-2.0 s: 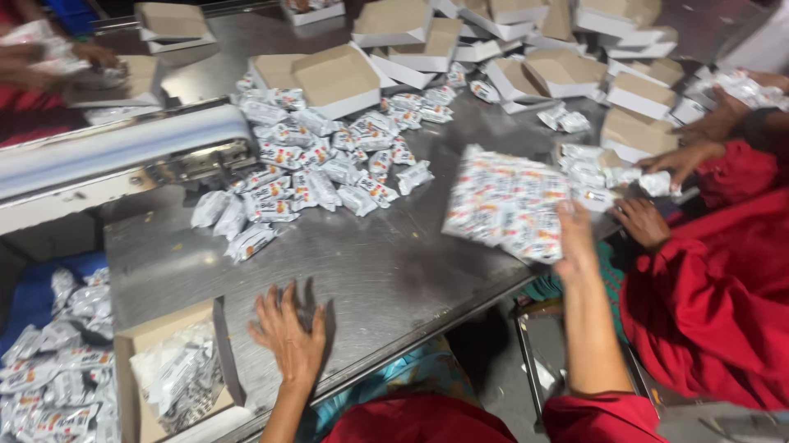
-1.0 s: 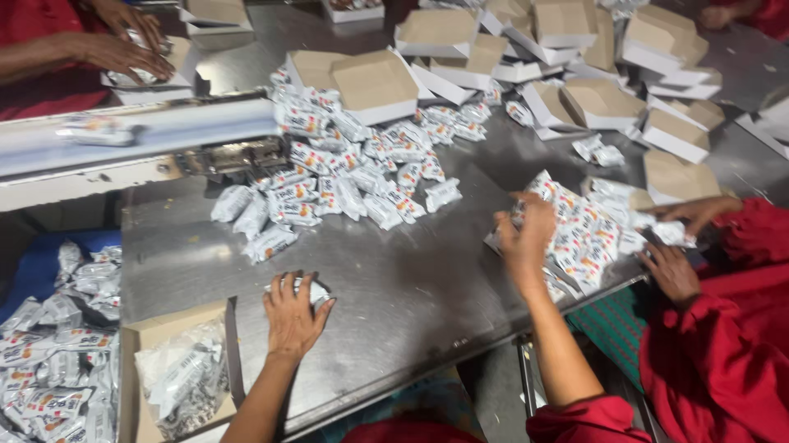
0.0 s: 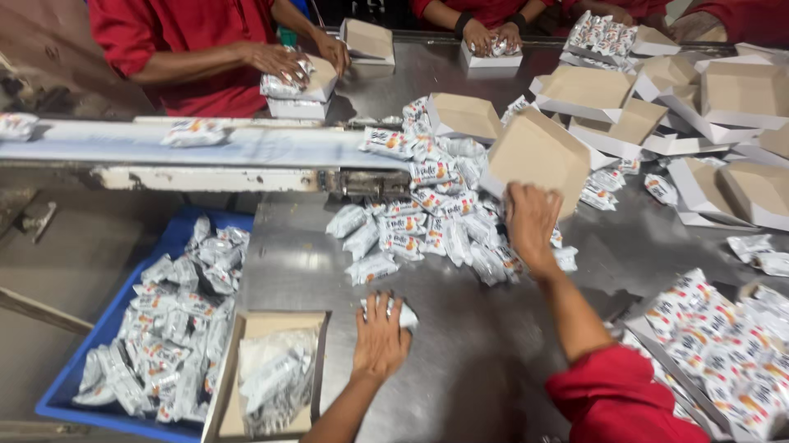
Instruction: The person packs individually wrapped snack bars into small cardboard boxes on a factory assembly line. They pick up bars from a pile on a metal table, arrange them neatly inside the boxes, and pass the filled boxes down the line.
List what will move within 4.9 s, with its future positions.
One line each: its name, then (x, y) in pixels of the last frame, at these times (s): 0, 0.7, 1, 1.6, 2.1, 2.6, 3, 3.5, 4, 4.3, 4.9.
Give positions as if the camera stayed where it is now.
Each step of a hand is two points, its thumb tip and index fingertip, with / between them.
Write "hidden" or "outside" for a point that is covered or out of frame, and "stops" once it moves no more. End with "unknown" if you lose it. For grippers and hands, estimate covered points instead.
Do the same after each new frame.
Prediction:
small open cardboard box: (538, 160) (425, 406) (385, 432) (385, 432) (385, 432) (385, 432) (385, 432) (385, 432) (377, 424) (372, 415) (428, 420)
white wrapped snack bar: (394, 314) (355, 334) (365, 379) (365, 397) (364, 425) (348, 430) (336, 435) (329, 437) (344, 430) (341, 424) (389, 432)
handful of wrapped snack bars: hidden hidden (491, 265) (496, 358) (418, 398) (407, 397) (396, 420) (393, 430) (393, 431) (396, 424) (442, 442)
white wrapped snack bar: hidden hidden hidden hidden (403, 322) (403, 322) (403, 322) (403, 322) (402, 315) (414, 372) (473, 423)
left hand: (405, 328)/(397, 296) (355, 324)/(352, 325) (369, 370)/(343, 341) (388, 400)/(341, 361) (375, 423)/(357, 404) (380, 427)/(374, 402) outside/(386, 405) outside/(385, 391) outside/(392, 392) (429, 439)/(389, 386) outside/(433, 400)
right hand: (511, 198)/(511, 191) (438, 324)/(436, 310) (473, 273)/(491, 250) (489, 386)/(503, 352) (434, 426)/(427, 374) (428, 373)/(413, 385) (429, 385)/(412, 392) (430, 417)/(423, 403) (408, 317)/(410, 296) (423, 378)/(432, 349) (465, 414)/(477, 386)

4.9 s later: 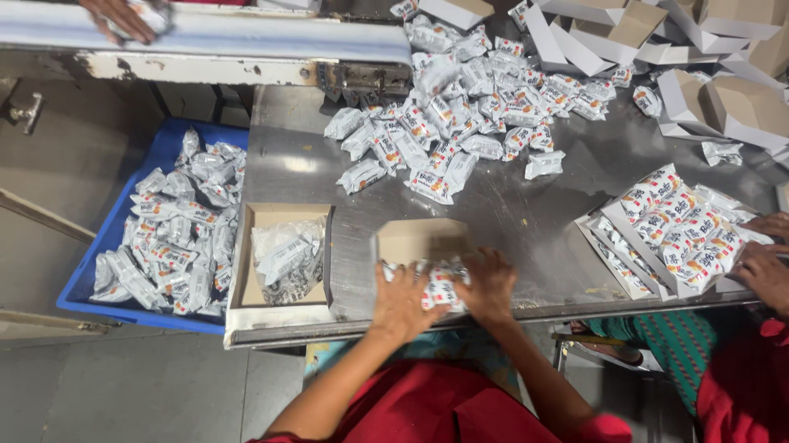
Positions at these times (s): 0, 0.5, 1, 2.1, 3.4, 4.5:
small open cardboard box: (425, 267) (448, 269) (448, 269) (448, 269) (448, 269) (454, 272)
white wrapped snack bar: (392, 277) (412, 286) (412, 286) (412, 286) (412, 286) hidden
handful of wrapped snack bars: (435, 289) (458, 289) stops
white wrapped snack bar: (461, 277) (483, 283) (483, 283) (483, 283) (483, 283) hidden
row of wrapped snack bars: (430, 182) (434, 185) (414, 173) (425, 188) (425, 205) (456, 236)
left hand: (450, 306)/(427, 263) (387, 192)/(373, 165) (407, 196)/(372, 181) (388, 189)/(367, 171) (408, 227)/(404, 188) (428, 259)/(441, 228)
right hand: (453, 278)/(464, 257) (438, 198)/(449, 174) (409, 185)/(423, 177) (464, 178)/(471, 166) (434, 223)/(427, 184) (454, 260)/(472, 227)

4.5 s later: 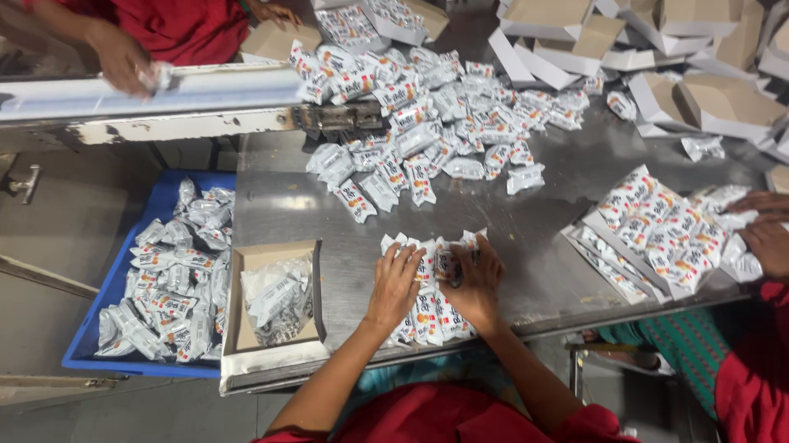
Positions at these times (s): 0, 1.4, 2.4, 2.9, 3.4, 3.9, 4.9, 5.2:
small open cardboard box: (434, 295) (435, 298) (424, 291) (420, 295) (418, 297) (423, 288) (676, 227) (669, 214)
handful of wrapped snack bars: (434, 320) (434, 320) (434, 320) (434, 320) (434, 320) (431, 313) (656, 243) (650, 226)
row of wrapped snack bars: (434, 258) (427, 268) (411, 264) (405, 270) (413, 268) (419, 261) (692, 202) (683, 194)
left hand: (413, 283)/(421, 251) (420, 280)/(410, 254) (442, 331)/(422, 272) (440, 336)/(418, 278) (429, 347)/(399, 270) (425, 316)/(394, 262) (437, 282)/(436, 266) (406, 295)/(404, 281)
right hand: (439, 281)/(452, 247) (424, 266)/(440, 255) (432, 251)/(439, 243) (431, 254)/(435, 254) (426, 302)/(428, 268) (438, 279)/(448, 248) (745, 257)/(742, 257) (719, 245)/(725, 240)

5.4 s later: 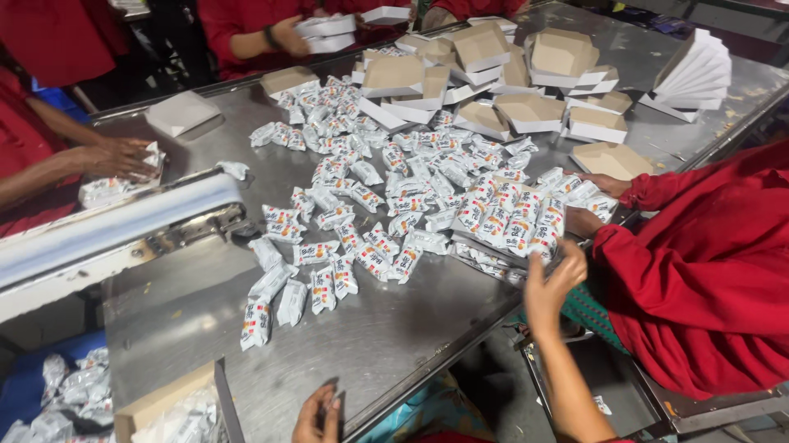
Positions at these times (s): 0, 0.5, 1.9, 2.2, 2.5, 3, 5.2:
left hand: (335, 402)/(327, 390) (368, 419)/(364, 402) (335, 440)/(325, 419) (335, 409)/(341, 388) (318, 428)/(326, 413) outside/(307, 441) unknown
right hand: (530, 257)/(557, 247) (481, 259)/(489, 245) (649, 169)/(598, 172) (643, 185)/(617, 180) (539, 197)/(518, 201) (549, 148)/(524, 156) (516, 208)/(527, 183)

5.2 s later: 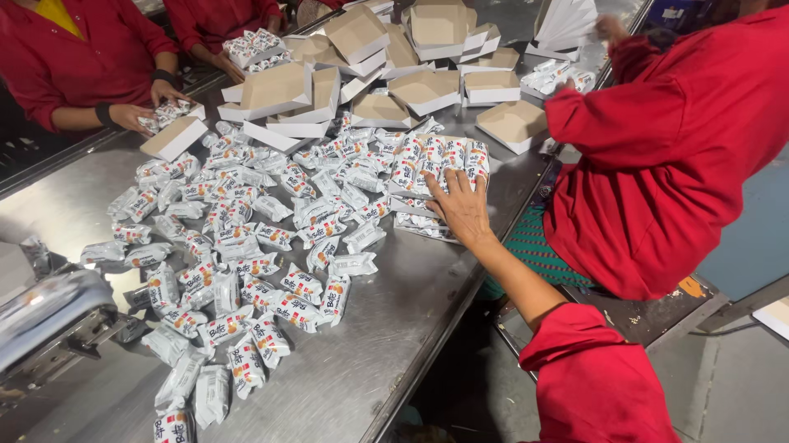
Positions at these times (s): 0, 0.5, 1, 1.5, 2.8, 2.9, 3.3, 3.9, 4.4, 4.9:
stack of empty cardboard boxes: (565, 22) (565, 22) (565, 22) (565, 22) (565, 22) (565, 22) (361, 269) (372, 264) (179, 392) outside
right hand: (428, 204)/(428, 176) (397, 255)/(393, 227) (374, 299)/(365, 274) (320, 371)/(306, 349) (392, 384)/(387, 368) (441, 376)/(450, 360) (424, 315)/(430, 278) (400, 301)/(424, 280) (244, 384)/(246, 377) outside/(142, 423)

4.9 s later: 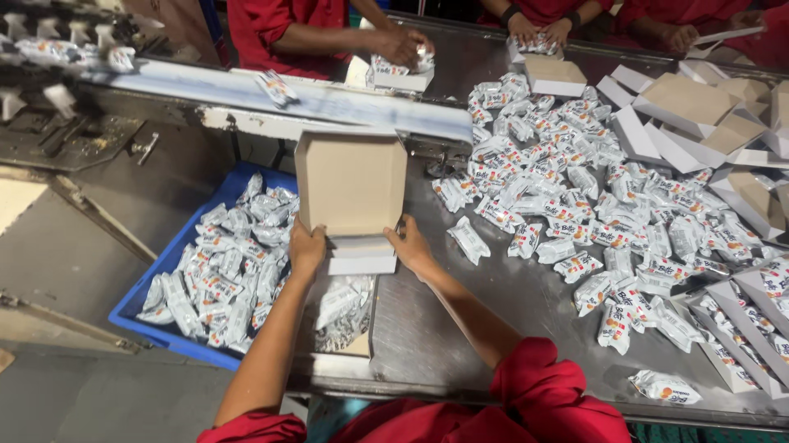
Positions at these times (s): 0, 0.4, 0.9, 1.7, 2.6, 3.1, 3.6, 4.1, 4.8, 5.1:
stack of empty cardboard boxes: (353, 199) (367, 200) stops
small open cardboard box: (353, 182) (367, 183) (367, 184) (480, 338) (491, 342) stops
white wrapped snack bar: (469, 240) (469, 240) (469, 240) (469, 240) (479, 246) (462, 251) (458, 251) (488, 249) stops
handful of wrapped snack bars: hidden hidden (546, 233) (546, 233) (552, 245) (551, 248) (533, 251) (545, 253) (527, 260) (524, 257)
left hand: (321, 227)/(299, 210) (332, 221)/(308, 196) (320, 209)/(310, 193) (444, 284)/(461, 272) (478, 242)/(474, 234) (469, 260)/(457, 243) (449, 234)/(444, 233) (505, 267)/(496, 237) (497, 296)/(495, 242) (489, 284)/(496, 244)
right hand: (386, 230)/(402, 216) (406, 208)/(417, 203) (406, 212)/(417, 205) (552, 249)/(556, 247) (503, 258)/(521, 248) (511, 259)/(527, 247) (526, 267)/(537, 250) (546, 267)/(547, 263) (513, 293)/(526, 254) (507, 288)/(521, 255)

